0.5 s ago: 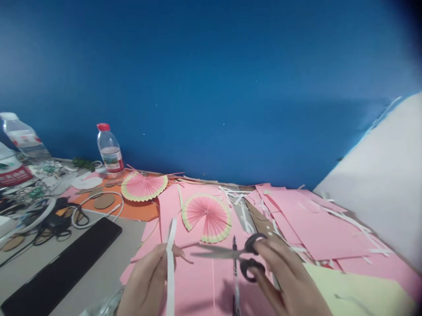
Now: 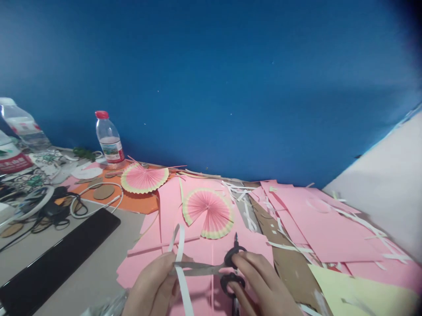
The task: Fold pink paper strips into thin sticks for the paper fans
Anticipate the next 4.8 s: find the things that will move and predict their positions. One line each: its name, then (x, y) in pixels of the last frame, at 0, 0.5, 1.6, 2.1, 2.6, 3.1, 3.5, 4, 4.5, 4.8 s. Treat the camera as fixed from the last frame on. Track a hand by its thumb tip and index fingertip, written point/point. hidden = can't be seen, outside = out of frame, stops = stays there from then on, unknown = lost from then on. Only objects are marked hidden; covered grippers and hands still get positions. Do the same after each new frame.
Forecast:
black-handled scissors: (216, 269) (213, 272) (210, 273) (212, 271) (215, 268) (218, 267) (227, 277) (242, 272) (243, 264) (277, 223)
thin white tape roll: (174, 236) (178, 240) (180, 243) (181, 242) (183, 242) (177, 235) (160, 225) (157, 215) (155, 207) (155, 207)
white tape strip: (178, 289) (188, 294) (181, 298) (177, 296) (180, 290) (194, 291) (205, 312) (218, 315) outside (196, 315)
right hand: (237, 279)/(229, 257) (234, 280)/(224, 259) (235, 283)/(226, 263) (234, 279)/(224, 260) (235, 278)/(227, 260) (241, 280)/(231, 261) (256, 286)/(246, 271) (269, 284)/(261, 268) (264, 275)/(257, 259) (289, 234)/(285, 223)

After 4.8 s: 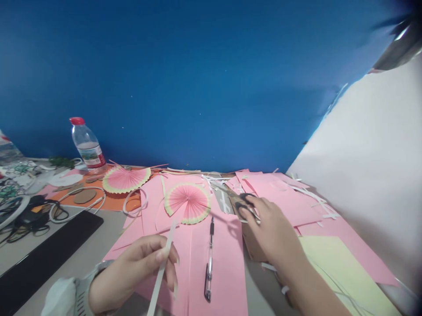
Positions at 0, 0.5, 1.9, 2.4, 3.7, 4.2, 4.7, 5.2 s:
black-handled scissors: (238, 200) (261, 205) (257, 206) stops
white tape strip: (162, 268) (155, 271) (187, 257) (192, 259) (202, 243) (180, 246) (189, 243) (227, 233)
left hand: (171, 249)/(176, 265) (163, 244)/(168, 268) (188, 264)/(189, 283) (178, 249)/(195, 247) (183, 261)/(185, 293) unknown
right hand: (246, 207)/(245, 200) (260, 205)/(261, 205) (192, 251)/(195, 261) (205, 232)/(207, 245) (231, 210)/(227, 211) (194, 256)/(185, 277) (189, 264)/(185, 266) (200, 259)/(198, 265)

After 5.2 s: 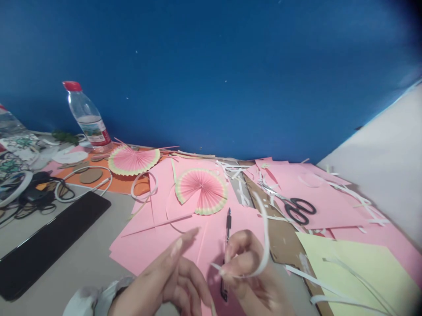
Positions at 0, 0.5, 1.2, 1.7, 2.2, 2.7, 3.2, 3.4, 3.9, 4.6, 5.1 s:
white tape strip: (266, 241) (253, 231) (243, 238) (212, 240) (226, 234) (214, 247) (210, 238) stops
folded pink paper strip: (202, 241) (202, 241) (208, 236) (209, 259) (225, 243) (220, 237) (213, 228) (213, 228) (211, 228) (207, 229) (206, 230)
left hand: (182, 239)/(203, 243) (198, 279)/(189, 262) (190, 246)/(190, 249) (203, 266)/(200, 276) (214, 274)/(205, 299) (213, 276)/(214, 287) (215, 273)/(217, 284) (214, 273)/(215, 280) (208, 268)/(217, 272) (207, 268)/(221, 274) (209, 266)/(223, 273)
right hand: (227, 268)/(226, 278) (229, 254)/(226, 259) (221, 270)/(218, 275) (210, 277)/(204, 288) (223, 247)/(229, 268) (205, 262)/(208, 273) (203, 261)/(208, 266) (203, 259)/(207, 262) (203, 256)/(207, 261) (203, 258)/(205, 263) (204, 259)/(205, 265)

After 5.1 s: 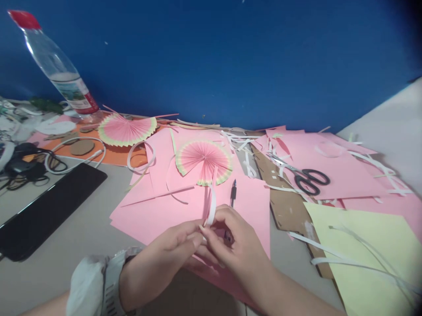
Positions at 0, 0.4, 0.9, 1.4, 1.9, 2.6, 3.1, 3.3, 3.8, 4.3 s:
left hand: (213, 235)/(228, 241) (214, 235)/(224, 239) (212, 234)/(223, 237) (215, 237)/(228, 236) (218, 237)/(221, 240) (218, 236)/(218, 243) (215, 237)/(220, 247) (215, 238)/(221, 250) (215, 237)/(216, 251) (218, 238)/(219, 255)
right hand: (207, 228)/(209, 233) (208, 228)/(209, 233) (209, 224)/(211, 232) (207, 225)/(212, 234) (207, 227)/(212, 234) (211, 219)/(213, 228) (210, 220)/(212, 229) stops

